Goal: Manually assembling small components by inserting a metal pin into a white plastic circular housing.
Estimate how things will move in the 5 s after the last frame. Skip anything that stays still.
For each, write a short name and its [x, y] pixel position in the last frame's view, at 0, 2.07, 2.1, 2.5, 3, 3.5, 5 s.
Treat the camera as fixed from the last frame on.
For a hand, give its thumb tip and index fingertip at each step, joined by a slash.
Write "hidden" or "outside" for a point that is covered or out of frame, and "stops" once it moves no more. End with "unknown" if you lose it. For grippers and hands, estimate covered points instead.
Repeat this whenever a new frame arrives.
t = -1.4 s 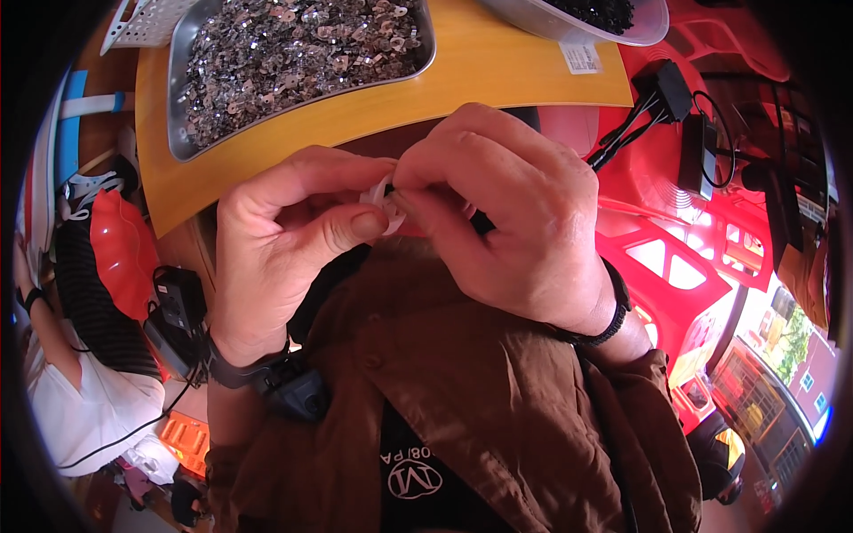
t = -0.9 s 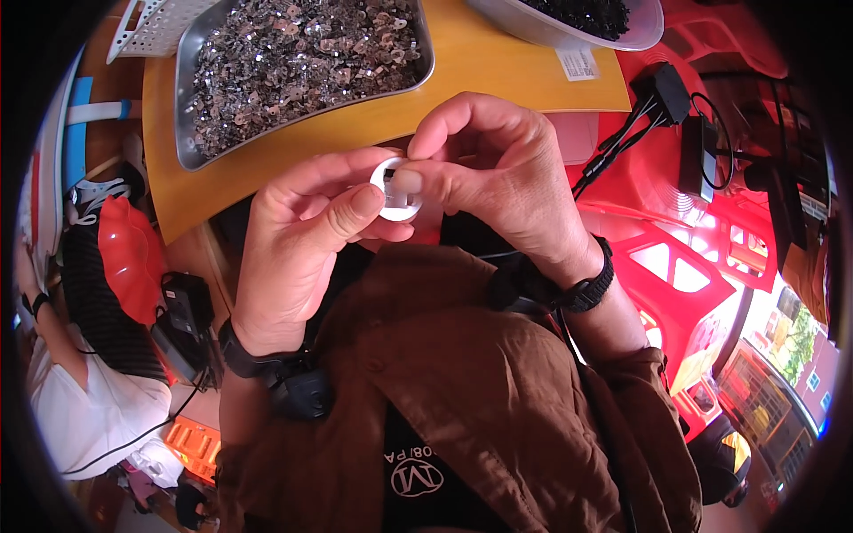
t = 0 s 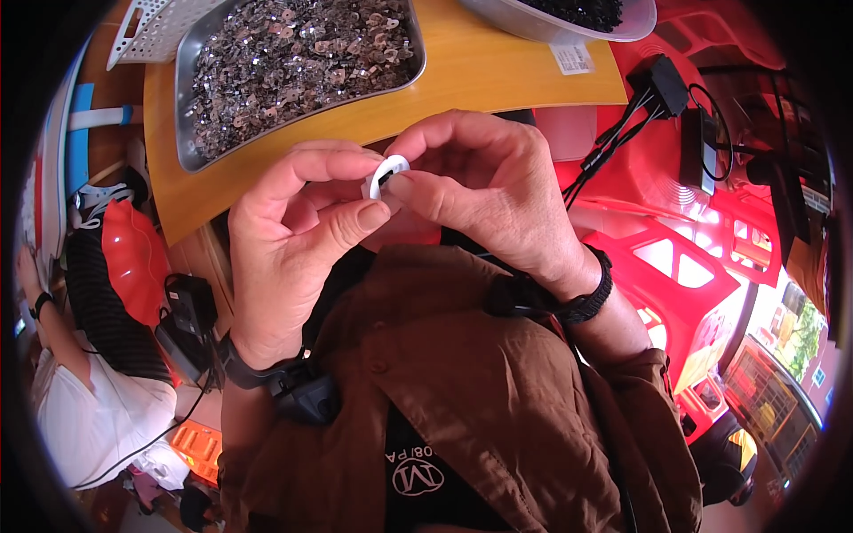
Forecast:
white round plastic housing: [388, 180] [399, 195] [398, 192] [394, 175] [408, 188] [402, 179] [415, 220]
small black insert: [385, 177] [400, 180] [399, 178] [391, 162] [404, 181] [398, 184] [417, 202]
left hand: [382, 207]/[372, 160] [372, 181]/[389, 170] [370, 179]/[387, 167] [363, 175]/[371, 144] [388, 189]/[386, 164] [384, 187]/[376, 166] [404, 231]/[401, 157]
right hand: [401, 182]/[401, 160] [425, 185]/[413, 155] [423, 179]/[411, 150] [427, 168]/[419, 149] [432, 182]/[422, 161] [415, 189]/[427, 170] [440, 200]/[428, 181]

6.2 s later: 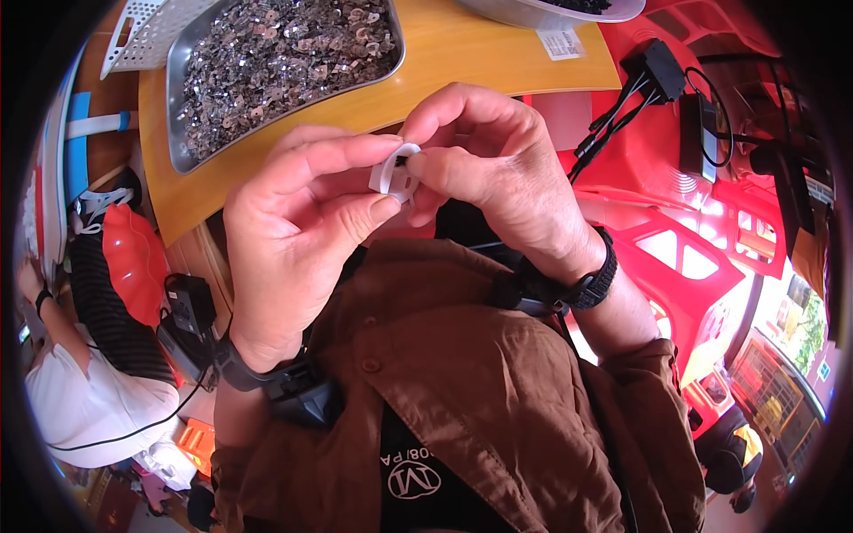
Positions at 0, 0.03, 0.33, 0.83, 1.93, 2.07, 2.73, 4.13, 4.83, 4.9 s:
white round plastic housing: [397, 173] [398, 173] [378, 165] [395, 198] [357, 148] [348, 153] [360, 161] [287, 147] outside hidden
small black insert: [401, 161] [402, 161] [386, 155] [406, 186] [355, 138] [344, 143] [358, 151] [282, 136] hidden hidden
left hand: [391, 196]/[394, 140] [391, 196]/[395, 140] [362, 178]/[364, 118] [382, 195]/[368, 119] [347, 175]/[343, 105] [342, 182]/[339, 118] [358, 194]/[353, 135] [273, 173]/[273, 128] [241, 177]/[244, 153] [241, 172]/[245, 149]
right hand: [414, 159]/[410, 144] [414, 159]/[410, 144] [445, 148]/[432, 94] [437, 187]/[412, 161] [371, 148]/[366, 123] [363, 150]/[358, 125] [378, 148]/[373, 128] [306, 181]/[281, 97] outside unknown

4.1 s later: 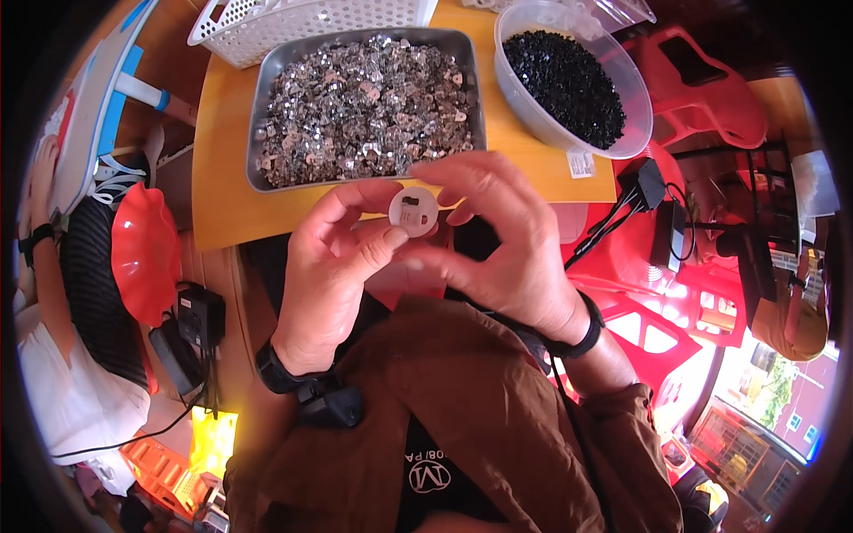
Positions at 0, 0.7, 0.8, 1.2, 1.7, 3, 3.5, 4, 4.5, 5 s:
white round plastic housing: [413, 212] [567, 96] [583, 25] hidden hidden hidden hidden hidden hidden hidden
white round plastic housing: hidden hidden hidden hidden hidden hidden [336, 69] [369, 169] [398, 251] [383, 251]
left hand: [402, 229]/[398, 190] [346, 217]/[349, 196] [349, 213]/[351, 194] [350, 202]/[356, 187] [363, 176]/[370, 162] [321, 212]/[324, 194] [305, 203]/[293, 148] [388, 282]/[378, 211] [369, 269]/[386, 208] [343, 236]/[380, 219]
right hand: [422, 242]/[427, 173] [581, 111]/[560, 85] [603, 32]/[584, 6] [734, 136]/[721, 67] [260, 105]/[225, 43] outside [355, 61]/[350, 47] [405, 285]/[377, 264] [420, 281]/[426, 224] [393, 282]/[389, 226]

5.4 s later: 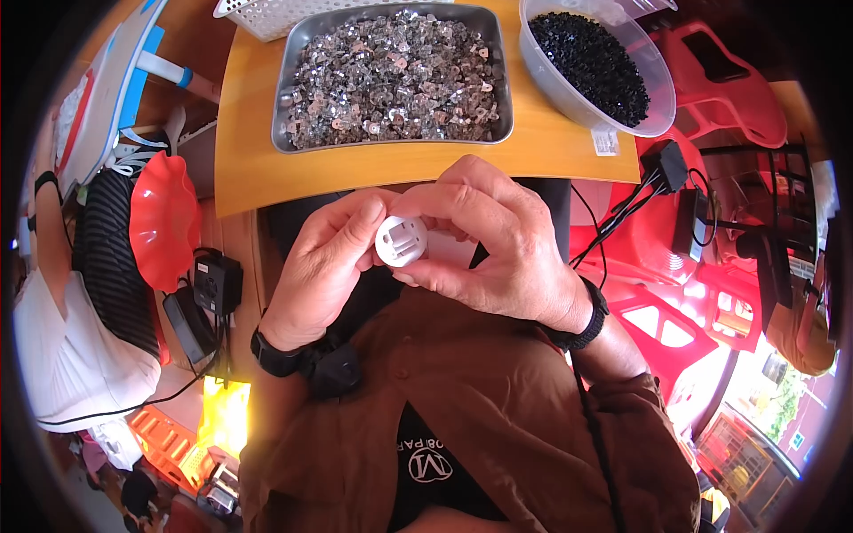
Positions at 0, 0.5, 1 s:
white round plastic housing: [400, 241] [405, 223] [405, 226]
left hand: [361, 196]/[415, 203] [369, 209]/[402, 189] [373, 227]/[403, 193]
right hand: [417, 263]/[395, 203] [410, 262]/[417, 192] [414, 255]/[415, 192]

